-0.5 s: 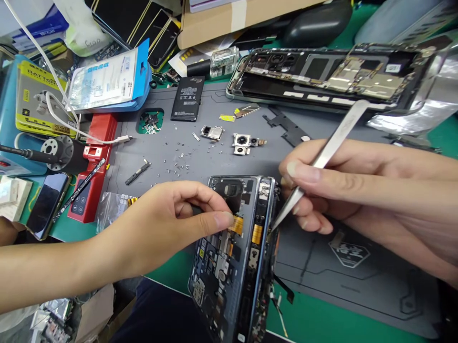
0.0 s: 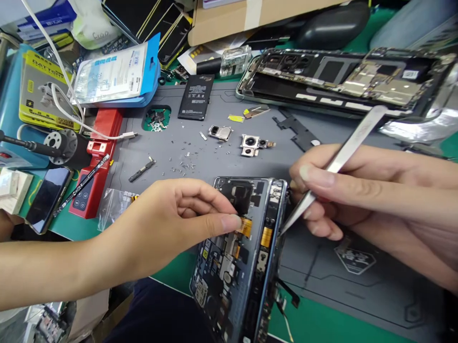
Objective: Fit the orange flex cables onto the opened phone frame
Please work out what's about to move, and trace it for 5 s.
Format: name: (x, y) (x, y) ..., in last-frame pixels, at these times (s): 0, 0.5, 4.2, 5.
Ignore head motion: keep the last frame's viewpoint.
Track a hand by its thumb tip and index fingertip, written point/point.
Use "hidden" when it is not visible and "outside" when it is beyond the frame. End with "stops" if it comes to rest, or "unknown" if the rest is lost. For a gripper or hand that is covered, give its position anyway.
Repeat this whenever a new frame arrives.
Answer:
opened foldable phone frame: (242, 261) (239, 259) (226, 252) (232, 260)
left hand: (245, 238)/(237, 223) (242, 237)/(238, 229) (211, 284)/(235, 214) (226, 218)/(234, 210)

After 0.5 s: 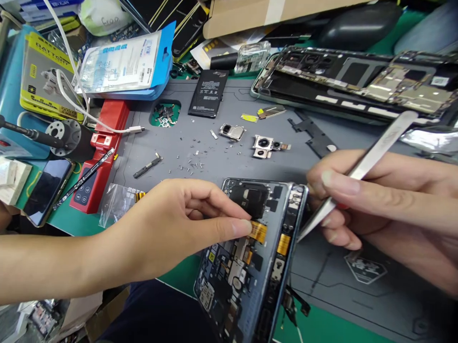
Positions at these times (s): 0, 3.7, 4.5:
opened foldable phone frame: (250, 263) (238, 256) (241, 263)
left hand: (253, 241)/(251, 231) (219, 287)/(250, 217) (239, 220)/(243, 211)

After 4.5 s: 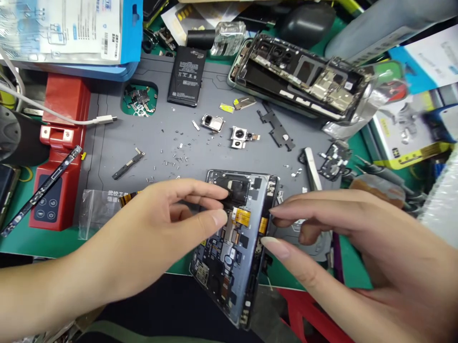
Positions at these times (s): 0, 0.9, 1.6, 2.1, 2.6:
left hand: (231, 213)/(228, 200) (249, 222)/(239, 221) (245, 210)/(238, 222) (235, 211)/(233, 229) (232, 210)/(231, 228)
right hand: (265, 241)/(277, 216) (267, 236)/(265, 215) (269, 235)/(268, 213) (272, 233)/(269, 214) (269, 240)/(271, 218)

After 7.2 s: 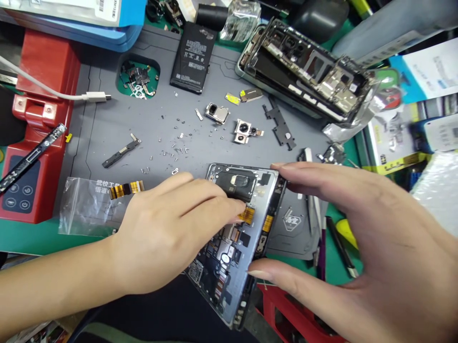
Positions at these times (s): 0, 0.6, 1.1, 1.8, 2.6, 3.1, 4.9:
left hand: (227, 213)/(240, 210) (226, 211)/(240, 213) (235, 213)/(247, 213) (234, 212)/(239, 229) (241, 214)/(244, 226) (249, 220)/(245, 223) (249, 220)/(241, 218)
right hand: (253, 252)/(270, 162) (247, 254)/(269, 169) (248, 258)/(269, 172) (262, 266)/(278, 199) (254, 259)/(279, 173) (270, 263)/(283, 197) (282, 219)/(283, 216)

